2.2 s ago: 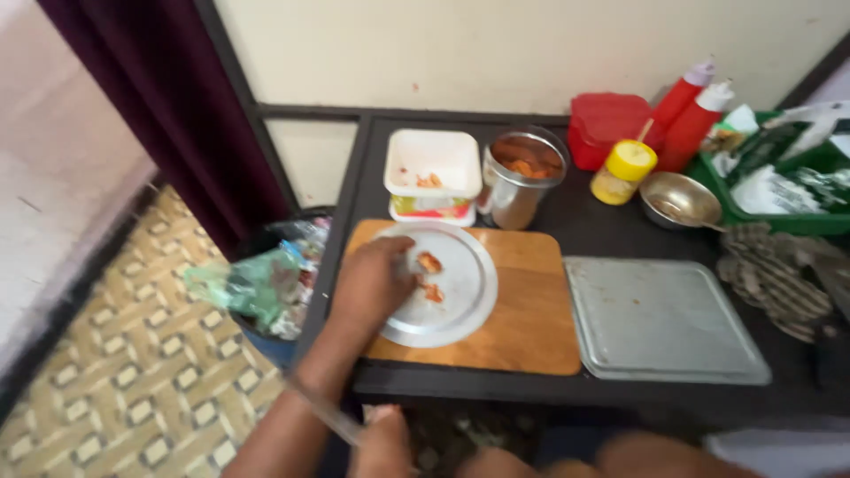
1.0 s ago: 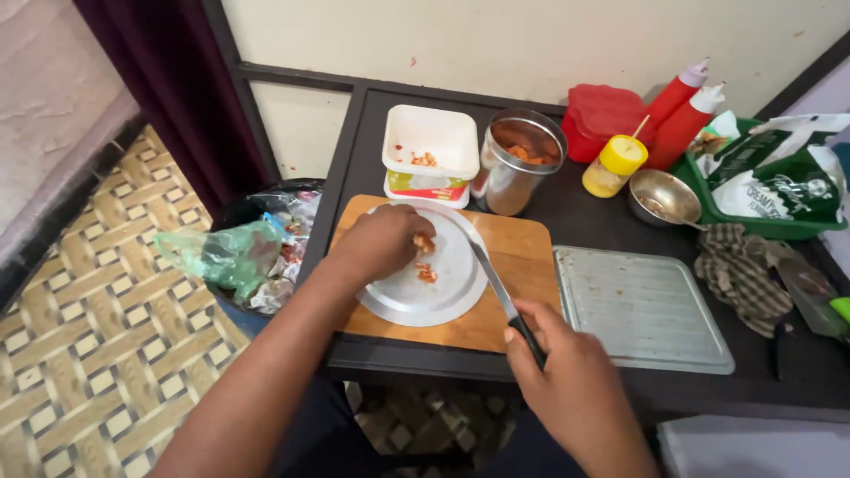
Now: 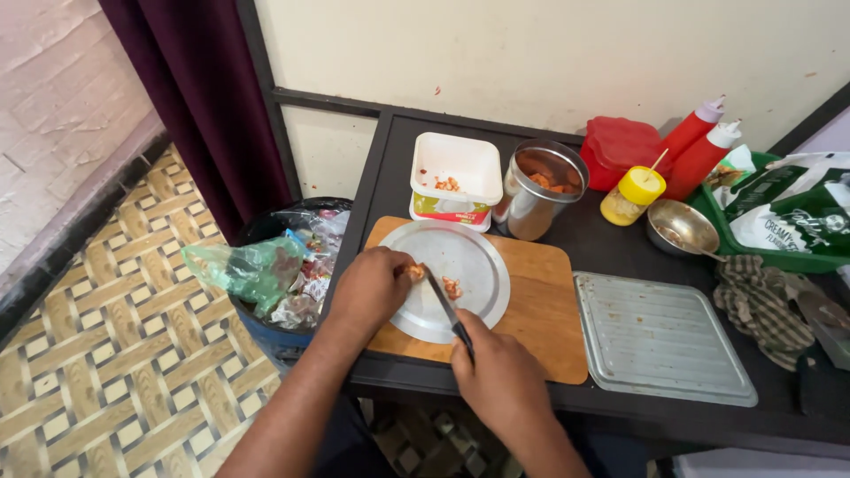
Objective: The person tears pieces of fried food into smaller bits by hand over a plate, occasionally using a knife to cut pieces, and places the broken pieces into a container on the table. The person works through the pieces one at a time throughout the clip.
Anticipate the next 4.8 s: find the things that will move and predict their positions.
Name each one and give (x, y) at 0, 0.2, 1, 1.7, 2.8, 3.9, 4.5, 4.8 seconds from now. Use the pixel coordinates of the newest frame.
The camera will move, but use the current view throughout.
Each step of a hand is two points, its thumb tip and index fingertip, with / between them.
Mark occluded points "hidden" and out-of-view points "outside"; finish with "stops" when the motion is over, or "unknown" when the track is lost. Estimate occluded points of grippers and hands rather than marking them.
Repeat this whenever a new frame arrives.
black-handled knife: (449, 311) (441, 309) (439, 274) hidden hidden hidden (452, 239) (452, 239)
orange fried food chunk: (416, 272) (415, 271) (416, 264) (440, 249) (430, 258) (437, 260) (443, 259) (446, 261)
left hand: (410, 273)/(409, 266) (404, 273)/(406, 268) (406, 270)/(405, 265) (429, 259)/(435, 247) (419, 247)/(429, 251) (432, 271)/(430, 247) (428, 272)/(430, 258) (435, 277)/(439, 261)
right hand: (456, 344)/(460, 307) (445, 337)/(450, 304) (448, 297)/(450, 274) (450, 257)/(444, 238) (445, 275)/(443, 263) (446, 273)/(446, 251) (446, 269)/(440, 256) (450, 262)/(445, 252)

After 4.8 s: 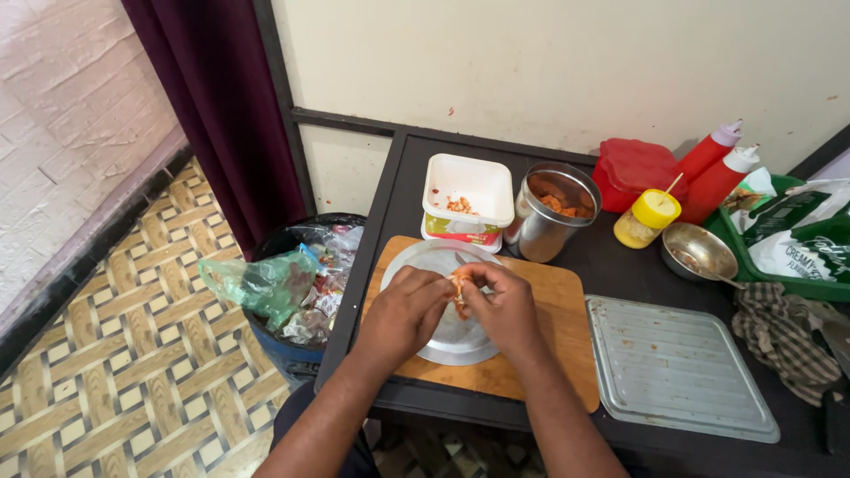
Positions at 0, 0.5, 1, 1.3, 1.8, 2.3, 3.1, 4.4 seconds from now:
left hand: (446, 301)/(451, 285) (442, 292)/(437, 278) (442, 295)/(440, 281) (444, 297)/(442, 286) (440, 290)/(437, 281) (425, 274)/(429, 262) (441, 293)/(446, 286) (432, 286)/(432, 276)
right hand: (462, 284)/(457, 274) (460, 290)/(453, 274) (453, 295)/(450, 274) (455, 293)/(451, 281) (451, 298)/(449, 287) (456, 297)/(452, 285) (454, 286)/(451, 276) (461, 280)/(460, 271)

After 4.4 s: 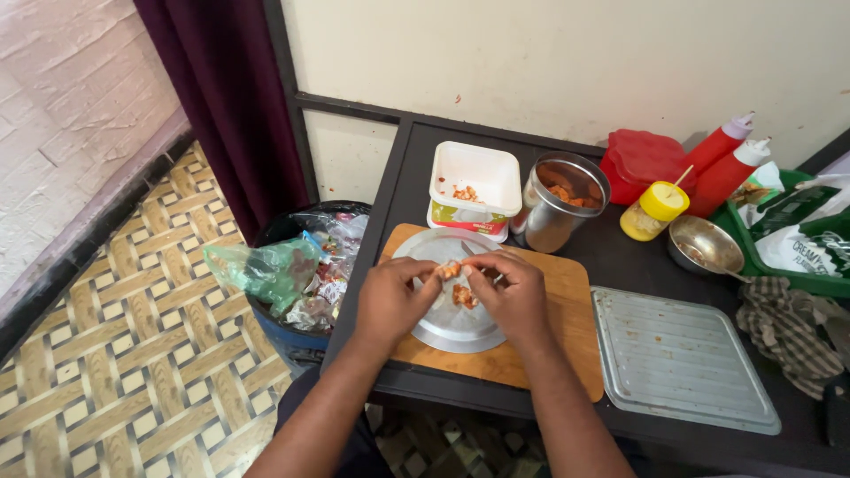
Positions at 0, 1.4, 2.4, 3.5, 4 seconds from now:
black-handled knife: (471, 252) (465, 327) (458, 324) (484, 257) hidden
small fried food scrap: hidden (439, 284) (440, 287) (435, 283) (419, 272)
left hand: (438, 276)/(438, 266) (434, 294)/(434, 288) (430, 291)/(430, 283) (428, 286)/(428, 281) (414, 271)/(415, 260)
right hand: (467, 270)/(466, 261) (475, 374)/(473, 322) (465, 367)/(463, 317) (467, 294)/(471, 272) (435, 295)/(439, 287)

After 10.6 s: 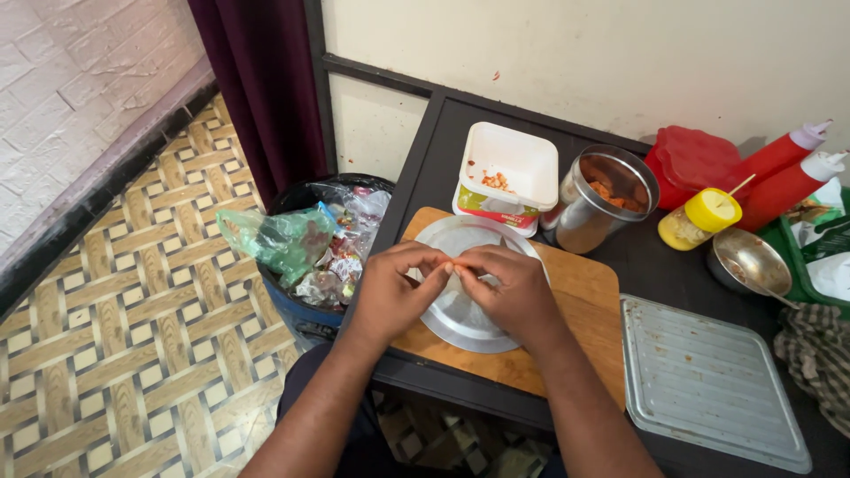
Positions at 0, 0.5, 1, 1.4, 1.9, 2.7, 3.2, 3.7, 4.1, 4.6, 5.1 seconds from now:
black-handled knife: (506, 244) (506, 244) (506, 244) (506, 244) (506, 244) (506, 244) (506, 244) (541, 323) (473, 330) (480, 361) (509, 350)
small fried food scrap: (452, 267) (447, 265) (447, 264) (444, 268) (444, 272) (440, 270) (447, 270) (449, 291) (449, 285) (454, 294) (471, 296)
left hand: (448, 268)/(447, 261) (445, 270)/(444, 263) (443, 266)/(447, 263) (438, 268)/(442, 266) (437, 275)/(437, 274) (441, 276)/(441, 271) (440, 278)/(448, 265) (446, 293)/(442, 286) (442, 291)/(441, 282) (450, 294)/(445, 286) (458, 303)/(466, 291)
right hand: (459, 274)/(455, 258) (453, 272)/(453, 261) (455, 268)/(455, 258) (450, 272)/(454, 262) (448, 283)/(453, 271) (478, 268)/(485, 259) (480, 200)/(472, 188) (532, 344)/(550, 324) (482, 374)/(486, 327) (492, 406)/(497, 354) (515, 391)/(518, 346)

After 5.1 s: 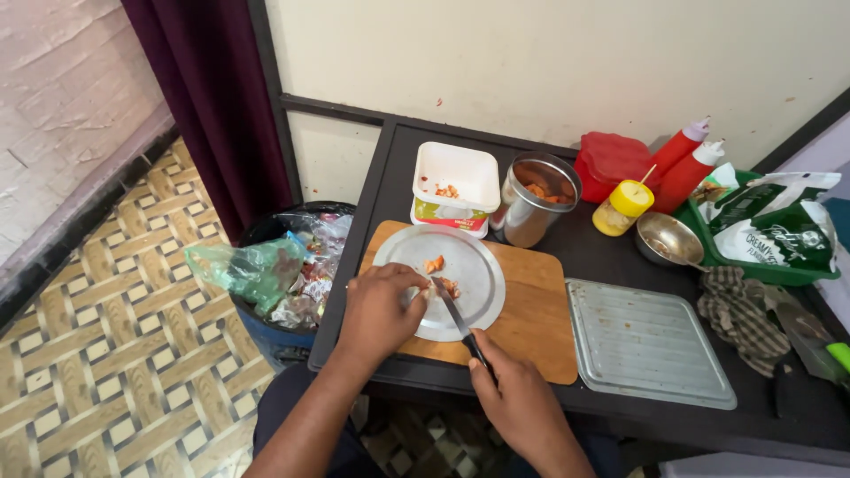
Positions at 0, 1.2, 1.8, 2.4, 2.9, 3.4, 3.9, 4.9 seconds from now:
black-handled knife: (462, 328) (457, 262) (448, 249) (444, 254) (415, 267) (434, 257) (485, 243) (468, 342)
orange fried food chunk: (434, 264) (434, 264) (434, 264) (434, 264) (434, 264) (434, 264) (434, 264) (413, 256)
small fried food scrap: (428, 289) (437, 284) (426, 282) (423, 281) (413, 278) (418, 280) (367, 260) hidden
left hand: (417, 297)/(423, 286) (432, 284)/(429, 274) (427, 278)/(422, 271) (420, 282)/(416, 274) (417, 286)/(409, 284) (420, 290)/(418, 284) (369, 261)/(364, 260) (406, 266)/(408, 263)
right hand: (472, 365)/(473, 328) (445, 277)/(440, 293) (437, 278)/(432, 282) (436, 284)/(436, 277) (427, 290)/(429, 274) (436, 282)/(440, 273) (470, 270)/(468, 262) (474, 360)/(476, 338)

